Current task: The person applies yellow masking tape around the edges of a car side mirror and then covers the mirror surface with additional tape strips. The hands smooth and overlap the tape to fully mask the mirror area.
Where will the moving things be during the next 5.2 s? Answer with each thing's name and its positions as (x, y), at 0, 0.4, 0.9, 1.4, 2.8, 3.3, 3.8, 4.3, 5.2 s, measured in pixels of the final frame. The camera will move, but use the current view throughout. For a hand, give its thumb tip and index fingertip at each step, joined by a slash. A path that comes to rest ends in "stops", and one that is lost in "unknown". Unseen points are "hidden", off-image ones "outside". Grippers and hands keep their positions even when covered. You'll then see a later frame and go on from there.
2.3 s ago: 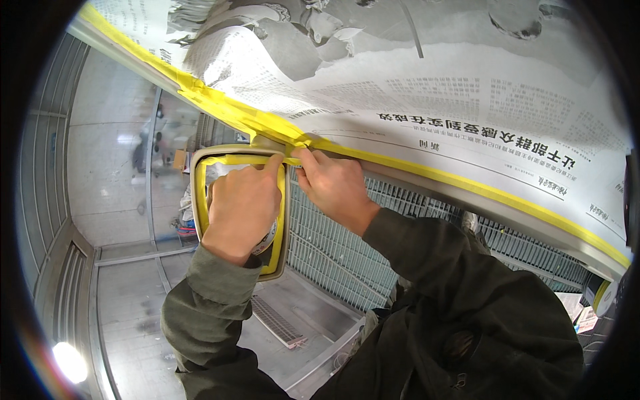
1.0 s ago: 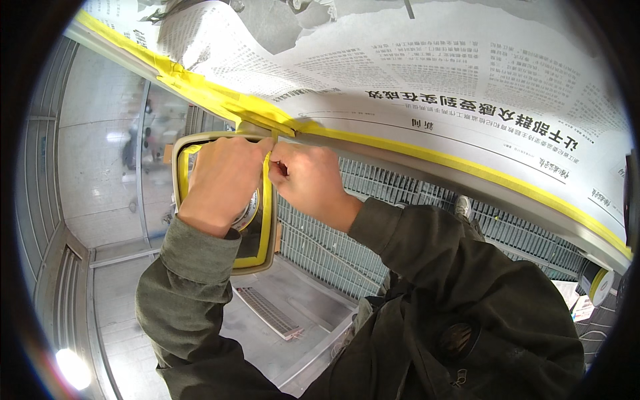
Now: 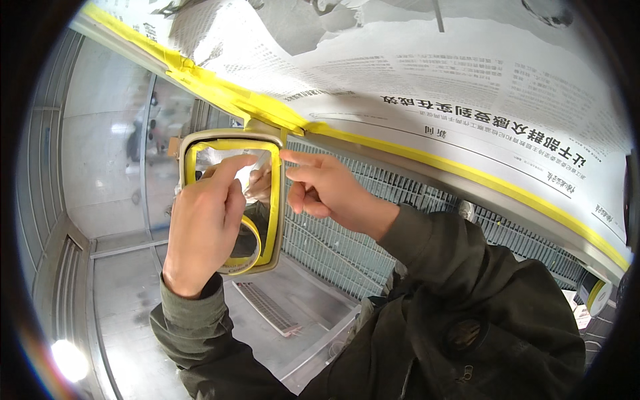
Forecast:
roll of yellow masking tape: (238, 246) (242, 265) (250, 282) (261, 300) (264, 340) (276, 356) (275, 362) (290, 374) (315, 276)
left hand: (232, 186)/(250, 158) (234, 207)/(244, 182) (248, 235)/(249, 210) (258, 255)/(255, 231) (255, 302)/(249, 285) (265, 324)/(260, 308) (266, 336)/(263, 323) (274, 351)/(276, 337) (288, 287)/(283, 271)
right hand: (291, 171)/(271, 168) (302, 182)/(287, 172) (289, 187)/(285, 166) (296, 199)/(283, 151) (230, 175)/(219, 159) (257, 238)/(209, 213) (278, 164)/(248, 132) (272, 153)/(242, 125) (336, 304)/(330, 295)

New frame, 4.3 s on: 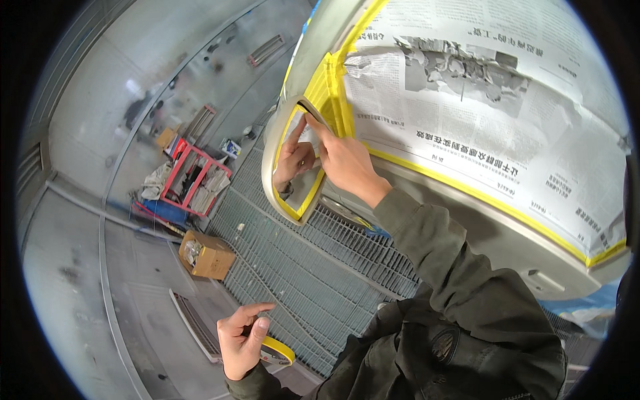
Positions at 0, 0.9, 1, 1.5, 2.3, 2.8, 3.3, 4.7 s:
roll of yellow masking tape: (275, 351) (345, 231) (345, 234) (346, 196) (316, 187) (332, 210) hidden hidden
left hand: (268, 316)/(269, 306) (315, 240)/(311, 228) (320, 242)/(317, 233) (317, 233)/(299, 231) (303, 220)/(269, 215) (298, 216)/(276, 209) (305, 230)/(290, 221) (358, 216)/(331, 182)
right hand: (324, 148)/(314, 119) (361, 253)/(354, 249) (360, 256)/(351, 249) (328, 217)/(338, 212) (309, 209)/(314, 209) (327, 232)/(315, 215) (323, 173)/(337, 173) (339, 151)/(341, 150)

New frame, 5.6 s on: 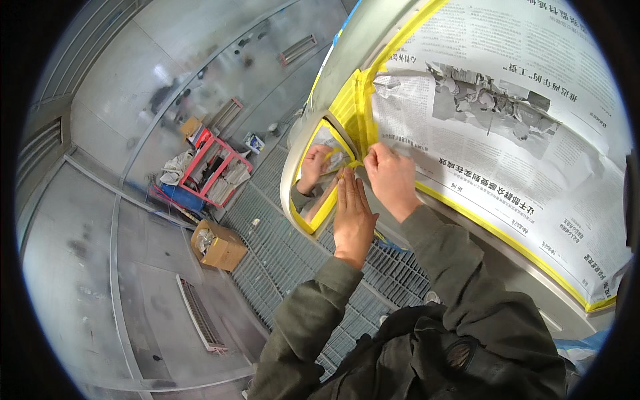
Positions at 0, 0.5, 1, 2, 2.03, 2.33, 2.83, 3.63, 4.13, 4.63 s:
roll of yellow masking tape: hidden (388, 208) (383, 211) hidden hidden hidden (345, 204) (358, 189) (366, 181) hidden
left hand: (373, 215)/(355, 178) (362, 203)/(356, 171) (354, 249)/(337, 214) (317, 243)/(281, 233) (316, 244)/(278, 233) (315, 239)/(275, 229) (309, 223)/(280, 211) (363, 245)/(343, 216) (374, 229)/(345, 192) (376, 223)/(349, 186)
right hand: (365, 156)/(370, 159) (388, 206)/(385, 203) (378, 216)/(369, 190) (323, 217)/(329, 216) (321, 218)/(329, 217) (314, 218)/(327, 217) (329, 230)/(328, 219) (343, 179)/(348, 178) (358, 189)/(361, 182) (360, 159)/(365, 161)

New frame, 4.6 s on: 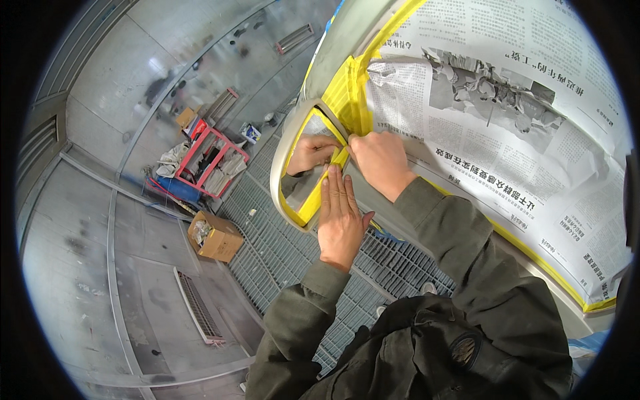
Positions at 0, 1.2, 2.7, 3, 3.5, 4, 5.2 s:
roll of yellow masking tape: hidden (379, 161) (352, 200) hidden hidden hidden hidden
left hand: (371, 215)/(343, 176) (372, 200)/(350, 162) (319, 235)/(316, 233) (310, 237)/(270, 229) (309, 221)/(267, 212) (297, 215)/(278, 208) (359, 221)/(329, 188)
right hand: (354, 148)/(359, 151) (384, 151)/(377, 152) (338, 228)/(336, 219) (309, 208)/(323, 203) (315, 210)/(317, 205) (311, 204)/(315, 202) (334, 159)/(345, 158)

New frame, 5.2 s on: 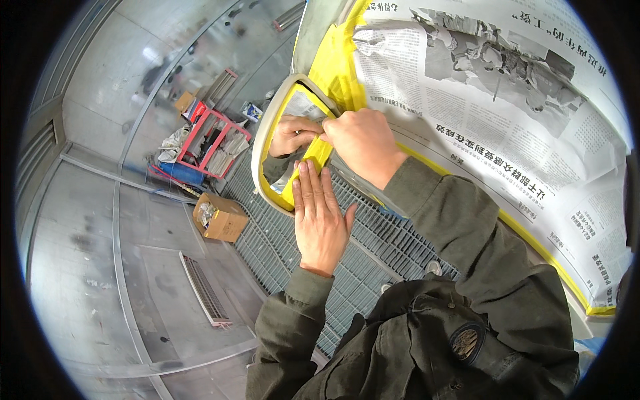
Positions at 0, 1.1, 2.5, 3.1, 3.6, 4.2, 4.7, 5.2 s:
roll of yellow masking tape: hidden hidden (338, 214) hidden hidden (315, 185) hidden hidden
left hand: (354, 202)/(321, 168) (364, 186)/(332, 148) (323, 221)/(318, 220) (296, 216)/(254, 204) (289, 206)/(250, 197) (283, 195)/(259, 182) (291, 206)/(270, 197) (351, 203)/(320, 163)
right hand: (325, 137)/(338, 135) (344, 131)/(354, 133) (334, 228)/(316, 201) (291, 190)/(301, 184) (284, 191)/(298, 183) (309, 209)/(298, 188) (311, 148)/(328, 148) (316, 153)/(325, 146)

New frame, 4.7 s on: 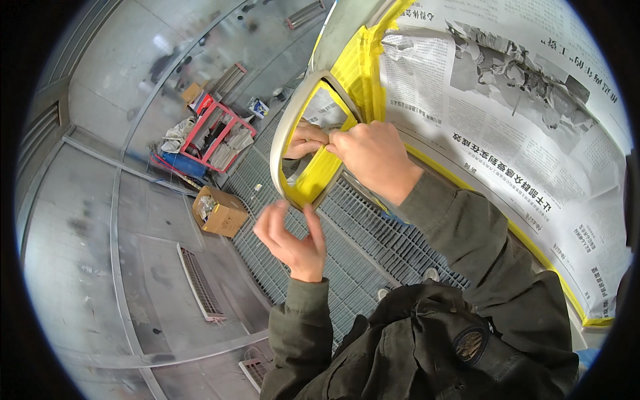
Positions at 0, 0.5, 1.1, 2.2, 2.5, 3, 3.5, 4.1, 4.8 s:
roll of yellow masking tape: hidden hidden hidden (398, 149) (396, 153) (381, 180) (353, 203) (348, 212) hidden
left hand: (305, 204)/(285, 193) (362, 205)/(335, 162) (355, 201)/(338, 156) (367, 160)/(358, 123) (361, 194)/(339, 149) (372, 216)/(323, 184) (335, 254)/(331, 249) (332, 261)/(327, 258) (335, 266)/(331, 262)
right hand: (328, 147)/(345, 148) (333, 152)/(342, 146) (356, 120)/(367, 121) (403, 129)/(391, 126) (395, 158)/(382, 133) (381, 183)/(365, 162) (335, 238)/(309, 190) (330, 234)/(313, 196) (354, 164)/(357, 128)

